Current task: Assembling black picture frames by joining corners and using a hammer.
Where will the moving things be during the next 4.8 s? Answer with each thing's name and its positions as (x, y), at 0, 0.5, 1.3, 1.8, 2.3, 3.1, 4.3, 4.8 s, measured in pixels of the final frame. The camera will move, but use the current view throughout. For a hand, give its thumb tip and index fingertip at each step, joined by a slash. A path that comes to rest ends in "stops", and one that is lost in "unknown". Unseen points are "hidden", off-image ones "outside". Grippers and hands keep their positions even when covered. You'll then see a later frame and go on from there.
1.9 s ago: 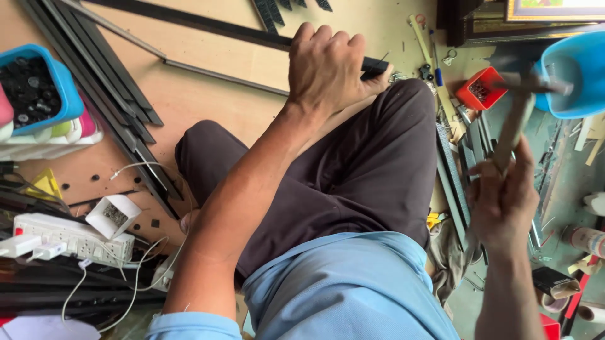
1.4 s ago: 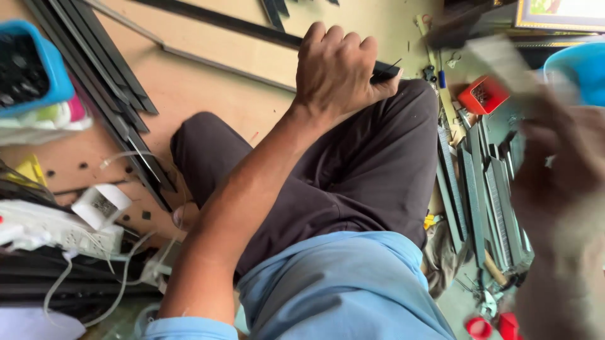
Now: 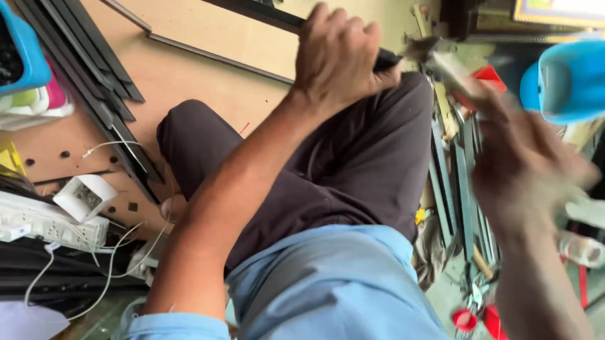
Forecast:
wooden-handled hammer: (456, 76) (451, 70) (469, 67) (422, 158) (363, 158) (357, 153) stops
black rectangular picture frame: (246, 34) (245, 29) (236, 7) outside outside (230, 34) (198, 36) (197, 32)
left hand: (415, 60)/(365, 45) (418, 59)/(363, 42) (426, 60)/(366, 46) (410, 10)/(386, 16) outside (90, 34)/(115, 32) (354, 72)/(370, 39) (364, 57)/(375, 33)
right hand: (477, 127)/(476, 93) (511, 135)/(495, 131) (482, 117)/(489, 74) (422, 183)/(431, 164) (367, 159)/(371, 143) (486, 99)/(511, 69) (366, 67)/(378, 51) (393, 44)/(381, 37)

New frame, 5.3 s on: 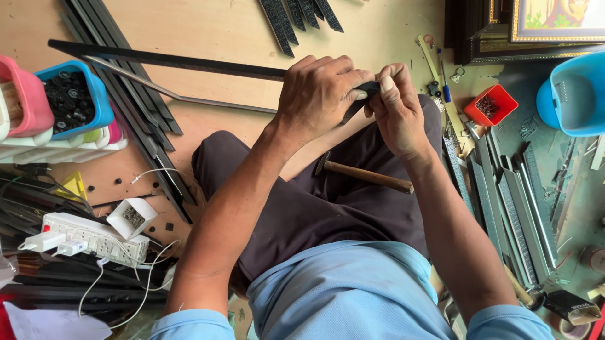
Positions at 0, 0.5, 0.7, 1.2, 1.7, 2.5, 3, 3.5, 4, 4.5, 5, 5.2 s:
black rectangular picture frame: (225, 85) (225, 87) (224, 85) (221, 83) (219, 71) (221, 67) (235, 71) (245, 71) (257, 73) (240, 69) (229, 71) (231, 71)
left hand: (360, 93)/(368, 74) (360, 92)/(367, 75) (360, 93)/(367, 75) (360, 89)/(366, 70) (381, 94)/(347, 63) (387, 84)/(347, 71) (383, 83)/(352, 72) (380, 78)/(344, 73) (385, 76)/(336, 79) (386, 77)/(343, 80) (382, 80)/(339, 84) (382, 80)/(338, 85)
right hand: (387, 79)/(380, 80) (386, 78)/(378, 81) (386, 79)/(378, 82) (374, 86)/(379, 69) (375, 75)/(381, 66) (388, 67)/(363, 71) (369, 87)/(378, 73) (373, 83)/(372, 68) (517, 99)/(517, 99) (499, 111)/(498, 105) (496, 117)/(503, 117) (500, 108)/(505, 110)

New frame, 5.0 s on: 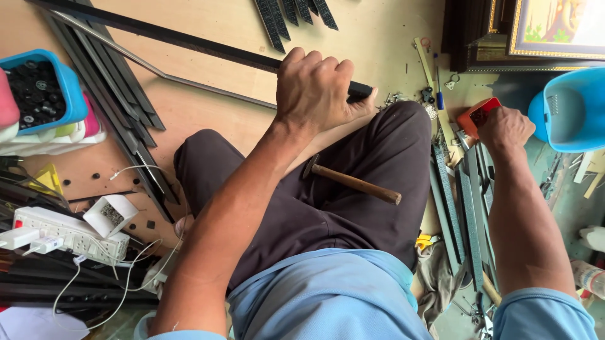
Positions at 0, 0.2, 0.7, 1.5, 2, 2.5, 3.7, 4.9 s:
black rectangular picture frame: (216, 69) (217, 69) (209, 70) (219, 75) (222, 78) (229, 82) stops
small thin nail: hidden hidden (435, 127) (372, 90) (355, 92) (355, 94) hidden hidden
left hand: (377, 89)/(333, 89) (377, 89)/(332, 91) (374, 90)/(331, 88) (380, 101)/(333, 95) (373, 100)/(335, 95) (371, 104)/(336, 94) (378, 103)/(338, 90) (374, 92)/(337, 85)
right hand: (487, 127)/(493, 127) (491, 119)/(496, 121) (448, 136)/(442, 128) (394, 85)/(395, 87) (370, 85)/(372, 94) (373, 93)/(370, 97) (362, 107)/(369, 90) (324, 132)/(324, 123)

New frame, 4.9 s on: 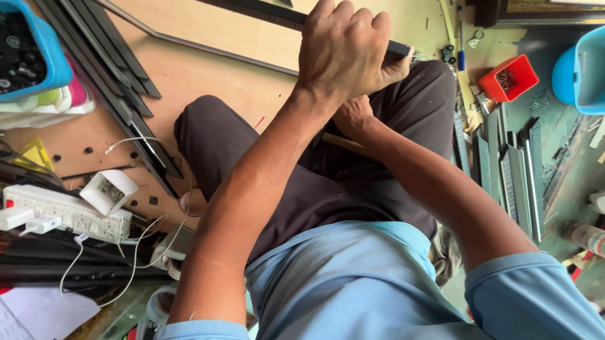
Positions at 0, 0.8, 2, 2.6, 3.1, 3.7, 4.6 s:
wooden-handled hammer: (354, 146) (354, 146) (354, 146) (354, 146) (354, 146) (367, 150) (489, 60)
black rectangular picture frame: (241, 33) (247, 32) (247, 35) (248, 36) (250, 33) (236, 28) (216, 18)
small thin nail: hidden (436, 56) hidden hidden hidden (405, 32) hidden
right hand: (334, 101)/(334, 91) (465, 49)/(460, 46) (417, 33)/(413, 39) (408, 61)/(422, 17) (401, 59)/outside (348, 148)/(346, 139) (551, 129)/(538, 109)

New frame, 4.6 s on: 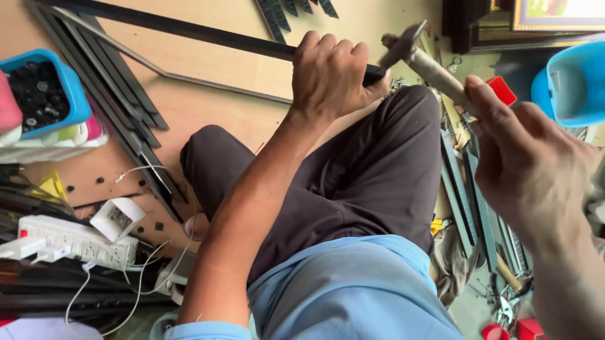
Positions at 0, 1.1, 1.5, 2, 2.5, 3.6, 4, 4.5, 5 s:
wooden-handled hammer: (444, 80) hidden hidden (440, 86) (462, 193) (456, 221) (454, 229) stops
black rectangular picture frame: (217, 59) (221, 58) (228, 62) (225, 62) (233, 55) (555, 23) outside hidden hidden
left hand: (393, 71)/(347, 71) (386, 66)/(351, 62) (391, 67)/(349, 65) (389, 65)/(350, 62) (297, 40)/(288, 5) outside (378, 29)/(380, 25) (273, 115)/(268, 108) (295, 100)/(266, 82)
right hand: (512, 135)/(497, 119) (487, 140)/(484, 114) (483, 144)/(463, 118) (479, 128)/(473, 92) (462, 216)/(471, 204) (485, 143)/(474, 131) outside unknown

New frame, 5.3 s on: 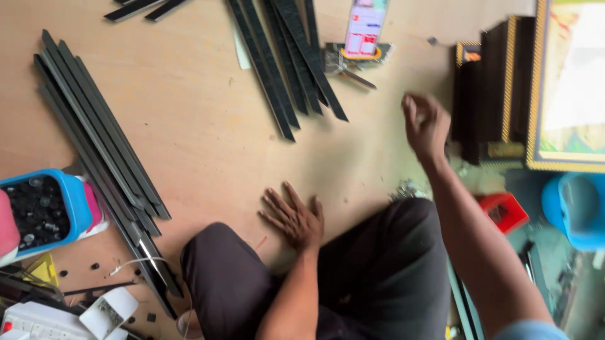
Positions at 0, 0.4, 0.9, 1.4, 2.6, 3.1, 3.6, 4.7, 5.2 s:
partly joined black frame: (312, 61) (312, 61) (312, 61) (298, 54) (282, 117) (478, 178) (505, 276) (294, 253) (305, 241)
left hand: (316, 198)/(283, 183) (318, 201)/(283, 187) (318, 201)/(283, 187) (319, 200)/(284, 185) (318, 174)/(304, 143) (383, 259)/(383, 234) (355, 235)/(363, 217) (255, 179)/(244, 169) (263, 163)/(251, 161)
right hand: (407, 99)/(409, 97) (383, 15)/(380, 21) (385, 16)/(380, 31) (312, 93)/(322, 73) (325, 235)/(338, 220) (534, 178)/(526, 156) outside (403, 246)/(415, 236) (416, 246)/(425, 231)

